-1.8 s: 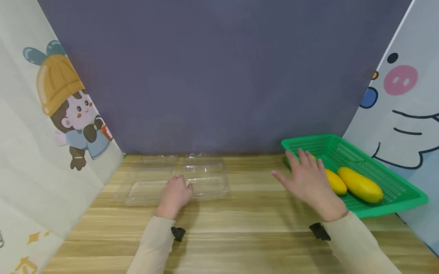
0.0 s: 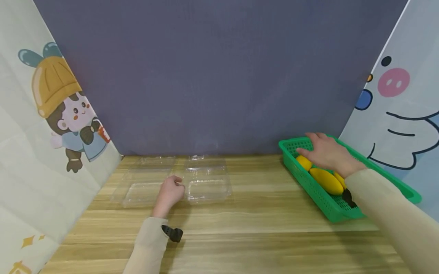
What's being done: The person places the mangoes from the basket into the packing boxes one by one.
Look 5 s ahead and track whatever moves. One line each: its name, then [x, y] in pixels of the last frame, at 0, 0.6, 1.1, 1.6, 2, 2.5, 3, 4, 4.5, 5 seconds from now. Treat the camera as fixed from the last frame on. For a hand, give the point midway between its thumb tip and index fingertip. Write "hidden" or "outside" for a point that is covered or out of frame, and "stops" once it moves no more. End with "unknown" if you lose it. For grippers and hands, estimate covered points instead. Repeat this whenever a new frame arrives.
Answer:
clear plastic clamshell box: [208, 181] [211, 182] [212, 181] [214, 181] [215, 181] stops
slender yellow mango: [327, 181] [327, 181] [327, 181] [327, 181] [327, 181] [327, 181] [325, 180] [322, 168] [319, 162] [318, 156]
left hand: [182, 186] [186, 186] [187, 186] [189, 186] [189, 187] [190, 187] [190, 187] [191, 187] stops
right hand: [305, 141] [310, 144] [317, 152] [320, 160] [320, 165] [321, 170] [322, 174] [322, 160] [321, 154] [320, 147]

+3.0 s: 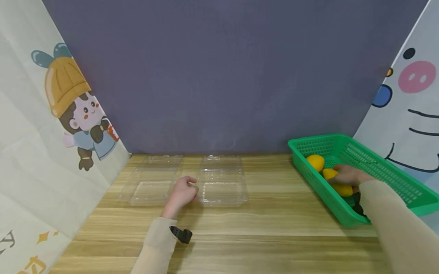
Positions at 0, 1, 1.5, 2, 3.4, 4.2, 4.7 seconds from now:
clear plastic clamshell box: [223, 182] [225, 182] [225, 182] [226, 182] [234, 183] [239, 185] [242, 186]
slender yellow mango: [338, 183] [336, 170] [333, 164] [332, 157] [291, 149] [273, 154] [264, 161]
left hand: [197, 187] [198, 186] [200, 187] [201, 187] [211, 187] [216, 189] [219, 190]
right hand: [335, 175] [335, 161] [335, 154] [333, 147] [291, 139] [272, 146] [263, 153]

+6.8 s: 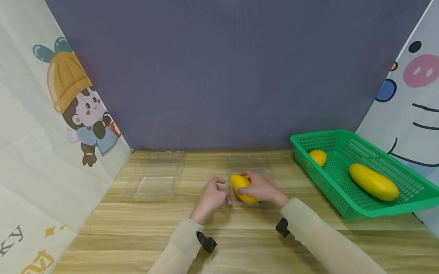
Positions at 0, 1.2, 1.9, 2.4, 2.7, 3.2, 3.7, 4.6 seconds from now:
right hand: [240, 184] [238, 183] [245, 179] [250, 176] [253, 174] [257, 170] [266, 161] [282, 137]

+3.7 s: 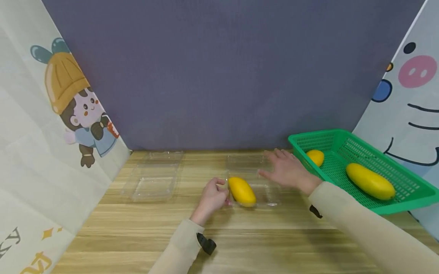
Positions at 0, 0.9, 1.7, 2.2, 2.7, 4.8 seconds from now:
small plump yellow mango: [315, 158] [315, 158] [315, 158] [315, 158] [315, 158] [328, 164]
right hand: [264, 161] [280, 137] [299, 123] [308, 125] [316, 134] [322, 158]

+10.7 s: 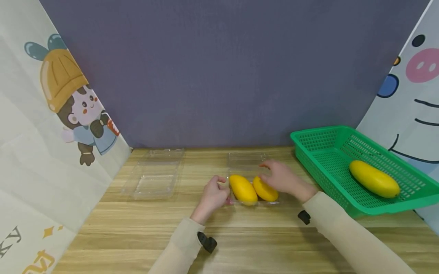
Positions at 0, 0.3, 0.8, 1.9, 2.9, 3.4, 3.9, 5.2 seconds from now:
right hand: [262, 171] [266, 162] [274, 156] [275, 163] [278, 150] [280, 145] [284, 150] [285, 180]

